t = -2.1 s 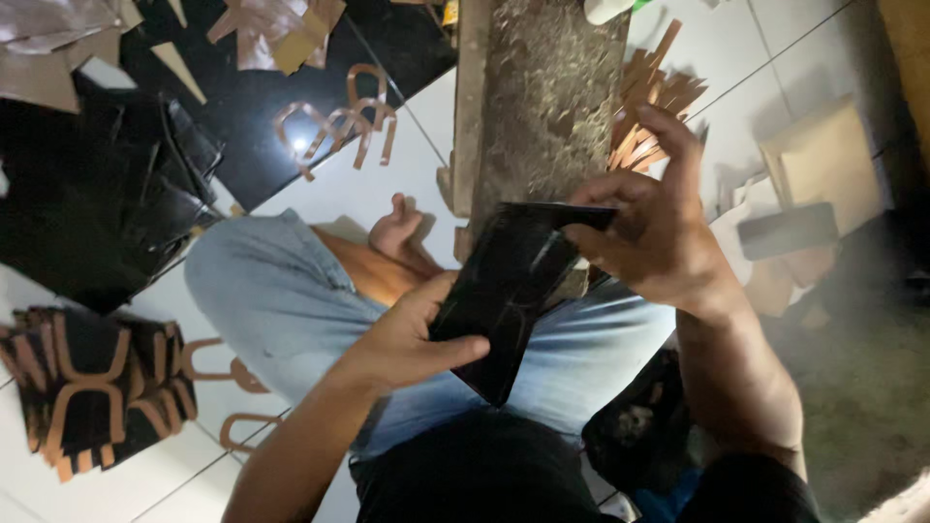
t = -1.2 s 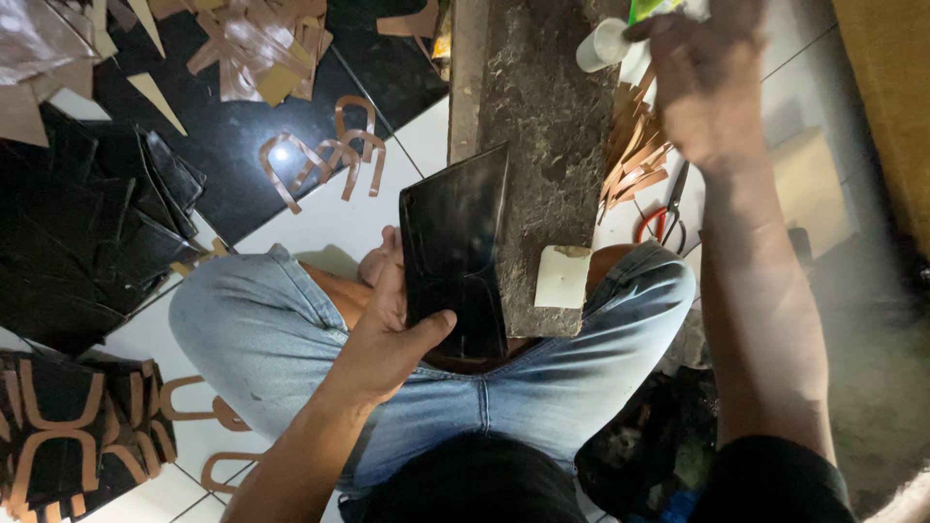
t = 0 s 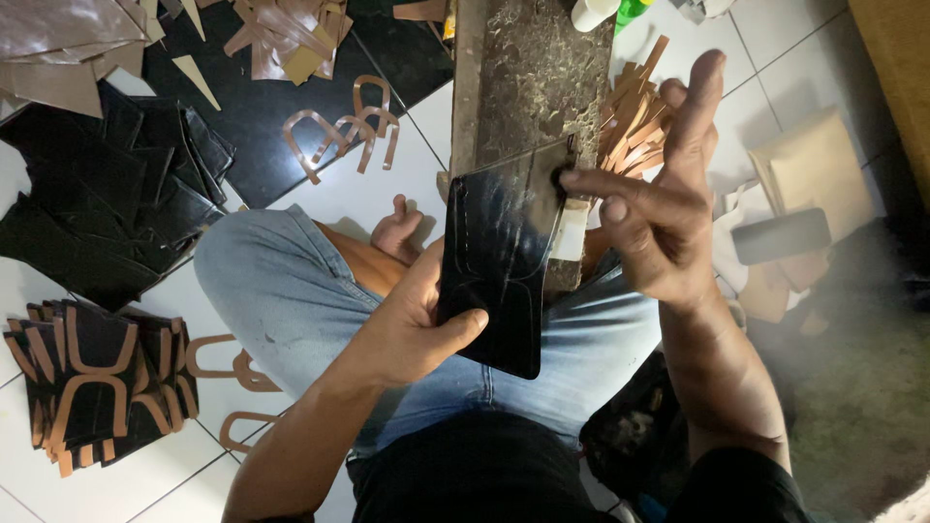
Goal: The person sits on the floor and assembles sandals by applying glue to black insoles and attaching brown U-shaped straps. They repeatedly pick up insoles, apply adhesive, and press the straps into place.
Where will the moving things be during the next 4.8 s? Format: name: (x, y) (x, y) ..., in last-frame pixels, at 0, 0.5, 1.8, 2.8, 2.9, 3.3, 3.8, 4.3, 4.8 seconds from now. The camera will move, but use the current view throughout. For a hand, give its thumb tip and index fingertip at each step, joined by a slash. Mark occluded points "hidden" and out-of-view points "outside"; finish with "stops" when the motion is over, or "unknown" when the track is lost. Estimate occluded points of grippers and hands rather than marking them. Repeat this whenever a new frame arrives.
black insole: (501, 261) (504, 260) (442, 223) (449, 194) (449, 195) (447, 191) (496, 200) (500, 208) (495, 198)
left hand: (485, 321)/(493, 234) (491, 322)/(494, 232) (453, 279)/(423, 202) (455, 267)/(429, 179) (452, 269)/(428, 182) (449, 268)/(427, 180) (462, 289)/(453, 185) (468, 303)/(458, 197) (458, 301)/(446, 193)
right hand: (617, 209)/(577, 189) (580, 265)/(564, 239) (643, 45)/(627, 34) (617, 27)/(612, 20) (618, 25)/(611, 25) (646, 28)/(628, 24) (558, 244)/(528, 231) (545, 248)/(523, 236) (557, 281)/(534, 266)

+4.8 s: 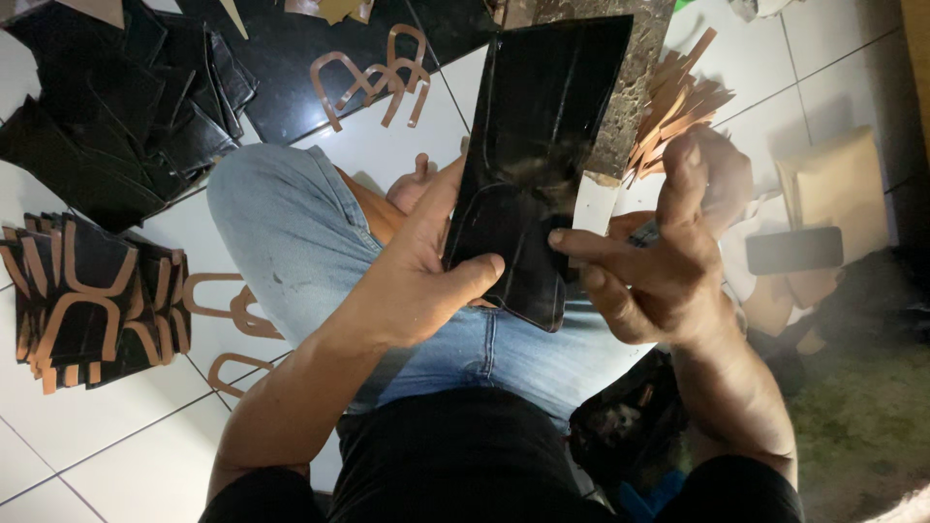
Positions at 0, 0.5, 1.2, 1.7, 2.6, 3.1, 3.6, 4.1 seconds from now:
black insole: (532, 171) (515, 174) (495, 171) (495, 153) (548, 162) stops
left hand: (491, 270)/(493, 155) (494, 263)/(485, 151) (494, 262)/(461, 144) (493, 255)/(465, 141) (448, 173)/(443, 149) (479, 155)/(483, 131) (497, 158)/(487, 108) (219, 74)/(226, 69)
right hand: (595, 264)/(572, 245) (586, 338)/(560, 303) (585, 340)/(592, 276) (632, 349)/(646, 280) (625, 238)/(646, 204) (620, 217)/(627, 208) (625, 217)/(639, 205) (699, 279)/(716, 276)

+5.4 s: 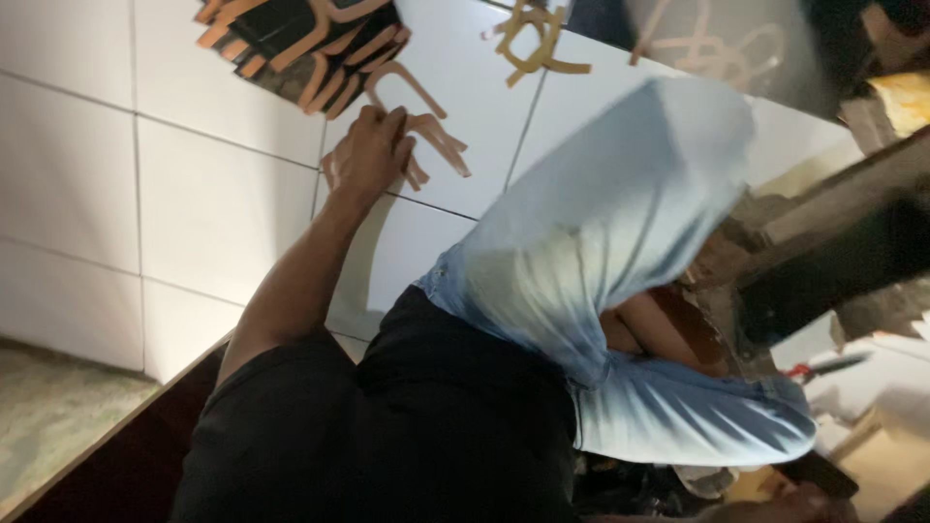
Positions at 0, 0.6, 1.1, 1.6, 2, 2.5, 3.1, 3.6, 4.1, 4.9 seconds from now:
brown U-shaped strap: (432, 148) (516, 178) (873, 498) (890, 420) (869, 386) (873, 366) (888, 364) (886, 360) (831, 349) outside
left hand: (411, 134)/(405, 109) (433, 125)/(432, 115) (743, 463)/(815, 468) (842, 392)/(887, 367) (817, 342)/(816, 330) (807, 323)/(800, 305) (805, 323)/(801, 302) (809, 324)/(801, 302) (798, 309)/(785, 288) (804, 351)/(845, 336)
right hand: (844, 479)/(838, 483) (828, 510)/(846, 517) (701, 465)/outside (788, 419)/(883, 433) (802, 391)/(893, 397) (807, 371)/(914, 392) (828, 356)/outside (819, 337)/outside (822, 333)/outside (854, 373)/outside

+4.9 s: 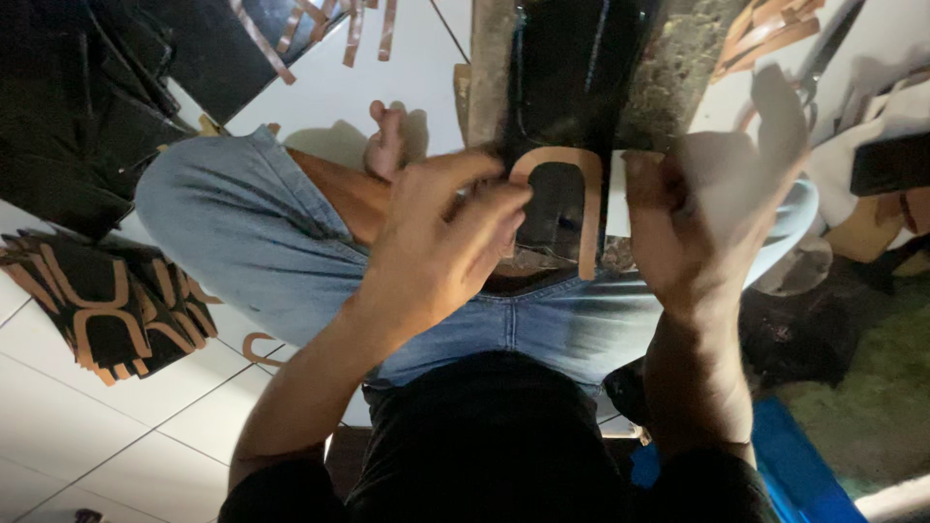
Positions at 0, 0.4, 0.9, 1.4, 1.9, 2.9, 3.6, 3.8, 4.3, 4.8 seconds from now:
brown U-shaped strap: (557, 200) (562, 193) (558, 186) (558, 186) (557, 184) (556, 181) (552, 186) (551, 184) (550, 180) (550, 173)
left hand: (525, 227)/(520, 194) (565, 210)/(580, 182) (571, 204)/(585, 173) (567, 203)/(583, 179) (576, 198)/(581, 174) (517, 207)/(537, 173) (515, 217)/(523, 174) (518, 215)/(528, 169) (513, 214)/(537, 164) (505, 228)/(508, 182)
right hand: (636, 161)/(678, 123) (618, 238)/(724, 202) (595, 253)/(694, 209) (591, 246)/(670, 211) (593, 253)/(660, 224) (623, 226)/(706, 189) (604, 191)/(647, 148) (595, 184)/(636, 125) (605, 175)/(675, 119) (598, 212)/(668, 153)

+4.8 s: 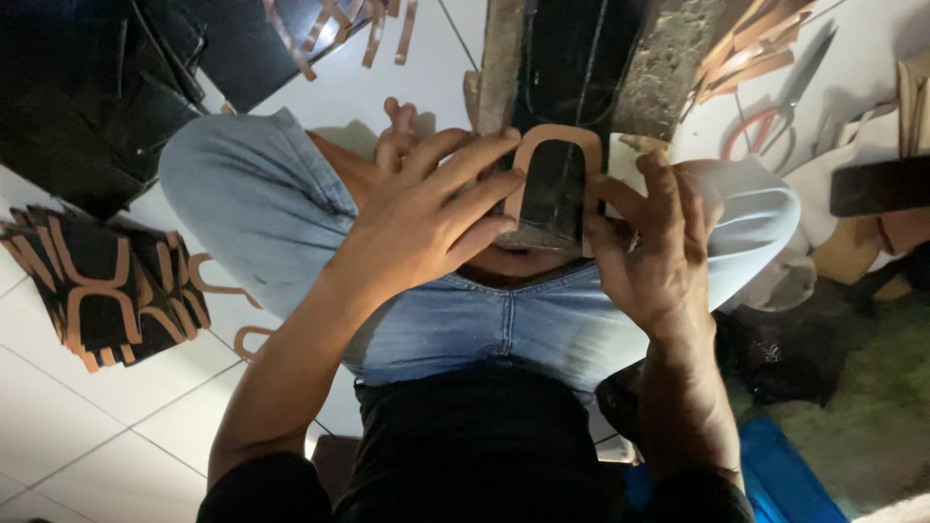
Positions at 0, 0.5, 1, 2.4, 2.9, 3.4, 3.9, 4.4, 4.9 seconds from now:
brown U-shaped strap: (301, 29) (301, 29) (301, 29) (319, 66) (315, 74) (322, 48) (302, 20) (543, 241) (598, 99)
left hand: (513, 226)/(519, 181) (488, 216)/(518, 187) (506, 211)/(528, 178) (300, 19)/(303, 3) (287, 21)/(291, 10) (300, 10)/(302, 9) (282, 50)/(277, 28) (525, 268)/(524, 248) (545, 126)/(538, 111)
right hand: (598, 217)/(660, 156) (527, 251)/(546, 207) (614, 228)/(654, 191) (759, 207)/(805, 193) (758, 210)/(812, 198) (747, 209)/(800, 206) (760, 214)/(788, 206) (602, 233)/(677, 155) (632, 112)/outside

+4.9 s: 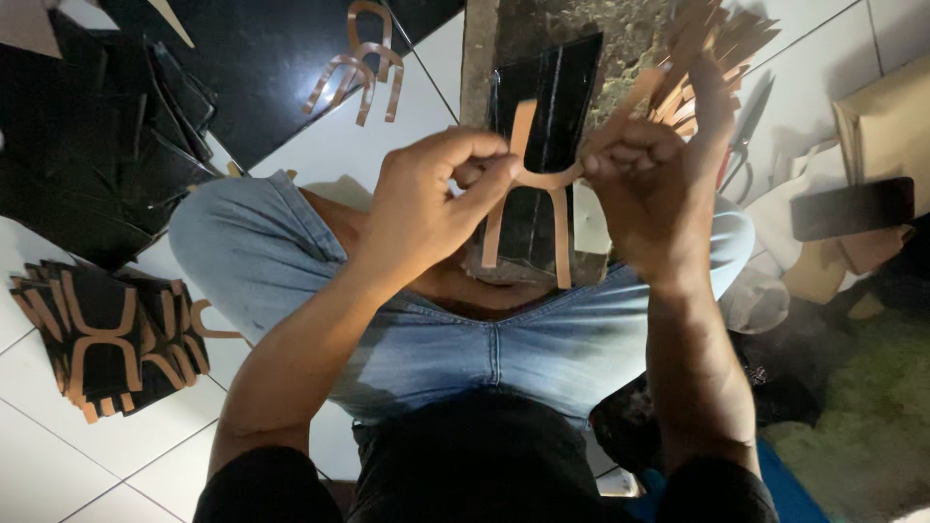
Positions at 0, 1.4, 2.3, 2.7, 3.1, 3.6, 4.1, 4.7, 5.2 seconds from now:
brown U-shaped strap: (567, 145) (544, 126) (545, 122) (547, 123) (544, 124) (539, 120) (544, 121) (539, 121) (538, 104)
left hand: (515, 173)/(510, 160) (518, 204)/(519, 160) (517, 199)/(526, 162) (512, 201)/(523, 167) (522, 197)/(528, 168) (523, 190)/(552, 155) (519, 192)/(557, 158) (522, 193)/(555, 156) (516, 194)/(529, 156)
right hand: (593, 158)/(700, 63) (575, 137)/(675, 38) (577, 136)/(665, 39) (576, 137)/(664, 41) (575, 138)/(667, 31) (595, 92)/outside (597, 75)/outside (595, 62)/outside (592, 79)/outside

